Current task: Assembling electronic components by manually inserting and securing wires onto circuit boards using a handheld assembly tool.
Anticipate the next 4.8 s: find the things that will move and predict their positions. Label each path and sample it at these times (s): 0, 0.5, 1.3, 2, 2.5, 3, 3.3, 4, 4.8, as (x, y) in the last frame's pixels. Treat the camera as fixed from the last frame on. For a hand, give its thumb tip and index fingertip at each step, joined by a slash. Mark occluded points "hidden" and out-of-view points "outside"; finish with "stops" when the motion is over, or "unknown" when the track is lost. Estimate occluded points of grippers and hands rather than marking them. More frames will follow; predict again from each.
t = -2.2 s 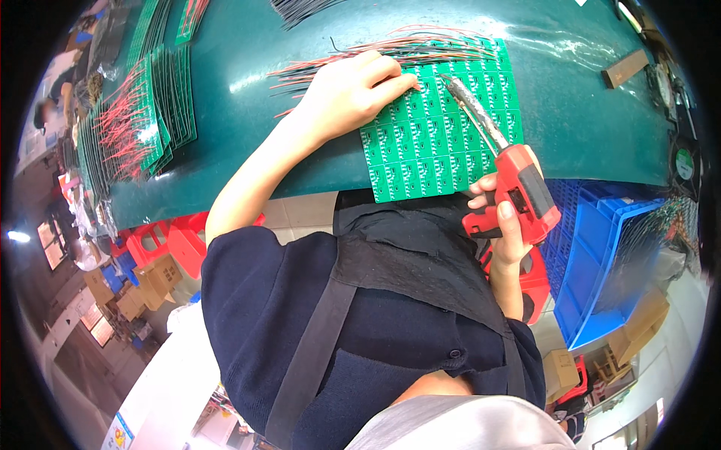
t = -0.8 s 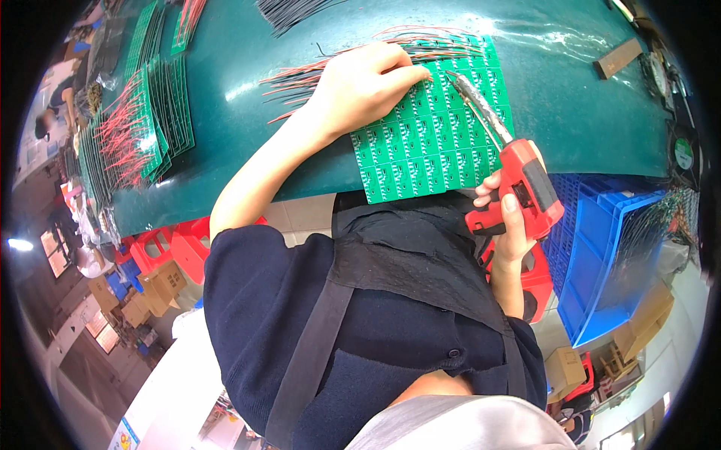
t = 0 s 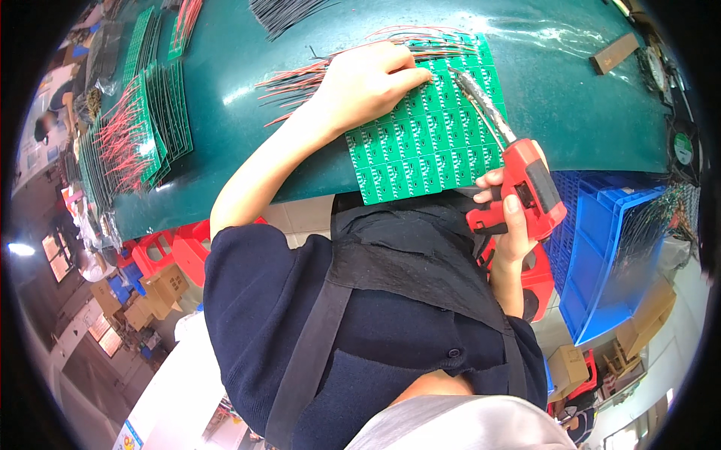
red soldering gun: (523, 175) (526, 175) (532, 177) (533, 175) (544, 179) (551, 184) (555, 184) (543, 178) (545, 180)
left hand: (407, 80)/(425, 75) (422, 78)/(441, 73) (426, 79)/(441, 71) (449, 73)/(453, 65) (448, 73)/(449, 65) outside outside (465, 64)/(466, 56) unknown
right hand: (508, 197)/(516, 154) (515, 194)/(515, 158) (524, 195)/(515, 164) (522, 192)/(525, 165) (528, 196)/(538, 156) (537, 199)/(552, 156) (539, 200)/(555, 159) (531, 196)/(533, 163) (526, 192)/(534, 159)

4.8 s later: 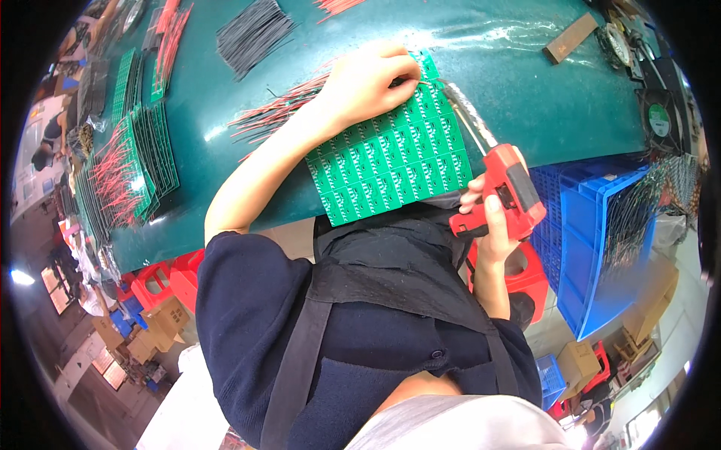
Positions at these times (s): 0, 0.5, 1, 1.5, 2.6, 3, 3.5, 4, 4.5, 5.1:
red soldering gun: (505, 180) (618, 231) (531, 178) (503, 180) (489, 185) (477, 192) (418, 190) (403, 195) stops
bunch of black wires: hidden hidden hidden hidden (276, 48) (279, 46) (303, 133) (307, 138) stops
right hand: (486, 195)/(492, 161) (595, 255)/(615, 194) (523, 208)/(509, 166) (492, 213)/(483, 171) (476, 215)/(469, 175) (460, 222)/(470, 165) (410, 220)/(403, 183) (396, 222)/(391, 187) stops

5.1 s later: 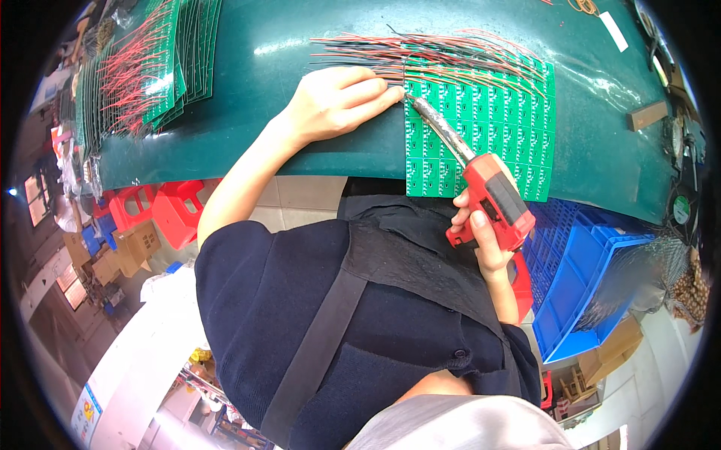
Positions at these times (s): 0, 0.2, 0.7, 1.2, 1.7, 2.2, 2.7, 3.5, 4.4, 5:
red soldering gun: (489, 188) (503, 191) (509, 195) (503, 192) (518, 195) (521, 197) (513, 196) (528, 203) (537, 204) (530, 203)
bunch of black wires: (406, 91) (405, 90) (413, 94) (418, 91) (418, 91) (435, 92) (438, 93) (454, 93) (455, 90) (470, 95)
left hand: (375, 101)/(395, 91) (375, 99)/(397, 91) (391, 103)/(407, 93) (396, 98)/(412, 91) (396, 99)/(410, 91) (406, 102)/(427, 92) (408, 99)/(431, 91) (427, 102)/(447, 94) (436, 100)/(452, 91) (446, 96)/(464, 94)
right hand: (474, 212)/(477, 180) (486, 218)/(483, 180) (497, 219)/(486, 187) (491, 215)/(486, 183) (505, 218)/(499, 179) (507, 218)/(502, 186) (497, 218)/(504, 181) (512, 223)/(519, 186) (527, 224)/(523, 186) (514, 221)/(521, 191)

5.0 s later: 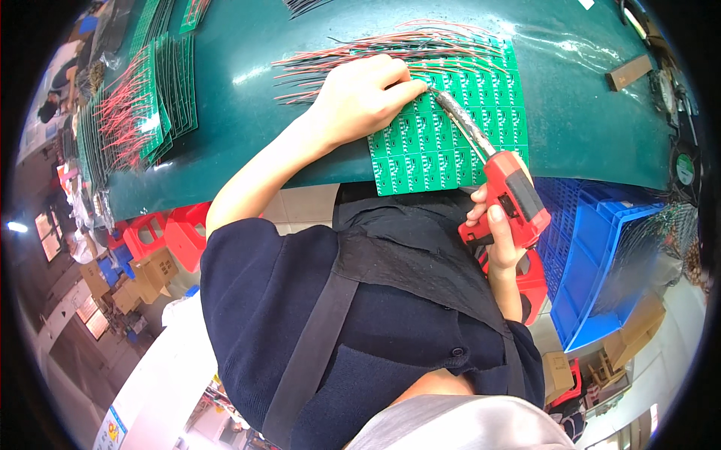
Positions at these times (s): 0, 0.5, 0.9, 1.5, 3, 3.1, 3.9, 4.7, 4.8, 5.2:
red soldering gun: (508, 186) (518, 188) (522, 190) (527, 189) (528, 189) (534, 192) (539, 194) (536, 189) (535, 188) (547, 194)
bunch of black wires: (428, 87) (427, 85) (444, 84) (443, 81) (458, 79) (458, 78) (457, 77) (473, 78) stops
left hand: (405, 93)/(420, 86) (402, 93)/(418, 87) (417, 93)/(435, 85) (419, 89)/(434, 82) (440, 86)/(451, 80) (440, 86)/(451, 81) (439, 86)/(450, 80) (457, 85)/(466, 79) stops
right hand: (492, 206)/(498, 175) (501, 209)/(515, 161) (506, 210)/(519, 167) (510, 209)/(522, 164) (514, 206)/(515, 176) (522, 208)/(516, 179) (529, 212)/(521, 180) (523, 205)/(534, 168) (520, 205)/(532, 170) (536, 211)/(530, 178)

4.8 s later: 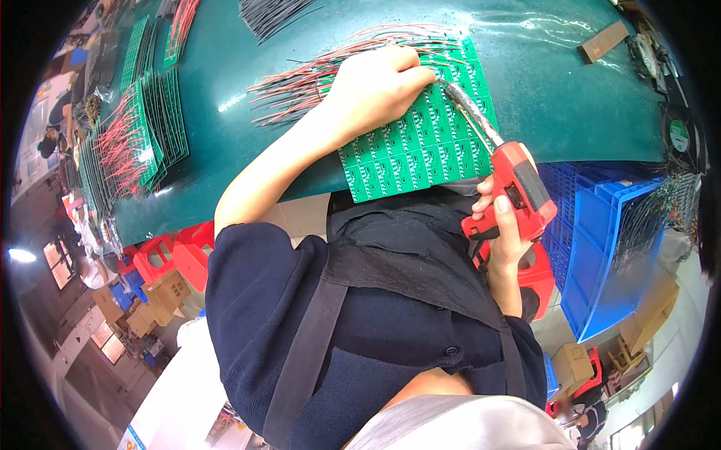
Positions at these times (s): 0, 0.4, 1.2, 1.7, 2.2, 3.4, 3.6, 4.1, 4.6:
red soldering gun: (514, 178) (526, 182) (527, 183) (547, 189) (544, 189) (545, 188) (549, 188) (555, 198) (555, 201)
bunch of black wires: (436, 75) (437, 72) (454, 65) hidden hidden hidden hidden hidden hidden
left hand: (421, 86)/(429, 78) (422, 84)/(428, 77) (443, 79)/(443, 71) (424, 60)/(419, 51) (312, 8)/(302, 6) (458, 73)/(454, 66) (460, 74)/(454, 65) outside outside
right hand: (498, 197)/(511, 159) (515, 201)/(508, 169) (514, 200)/(521, 163) (536, 208)/(530, 173) (531, 204)/(544, 163) (531, 201)/(534, 166) (535, 204)/(550, 161) (542, 211)/(535, 183) (539, 214)/(542, 183)

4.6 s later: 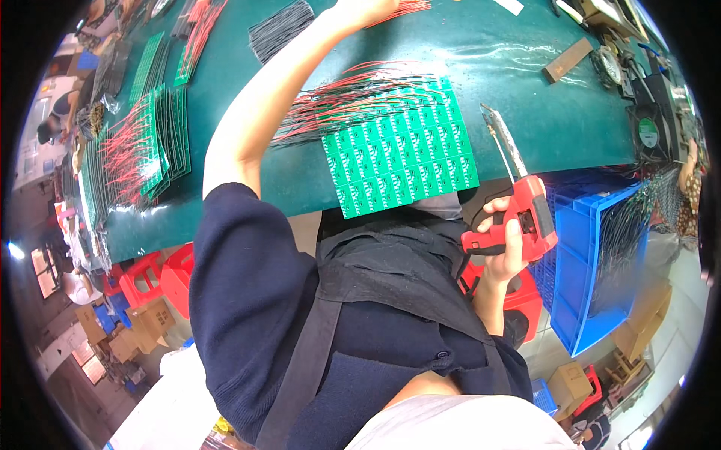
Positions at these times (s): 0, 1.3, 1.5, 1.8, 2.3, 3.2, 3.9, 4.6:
red soldering gun: (528, 207) (523, 205) (505, 198) (438, 196) (418, 199) (425, 197) stops
bunch of red wires: (403, 6) (340, 79) (327, 97) (325, 151) (327, 145) (327, 143) (337, 143) (335, 140)
left hand: outside (290, 59)/(287, 55) (309, 105)/(312, 95) (305, 166)/(322, 151) (308, 158)/(319, 142) (308, 156)/(320, 144) (320, 153)/(331, 139) (321, 147)/(331, 136)
right hand: (515, 220)/(516, 193) (507, 228)/(517, 185) (485, 222)/(490, 181) (430, 222)/(418, 196) (408, 226)/(402, 204) (414, 225)/(407, 198) (420, 226)/(414, 205) (417, 223)/(413, 206)

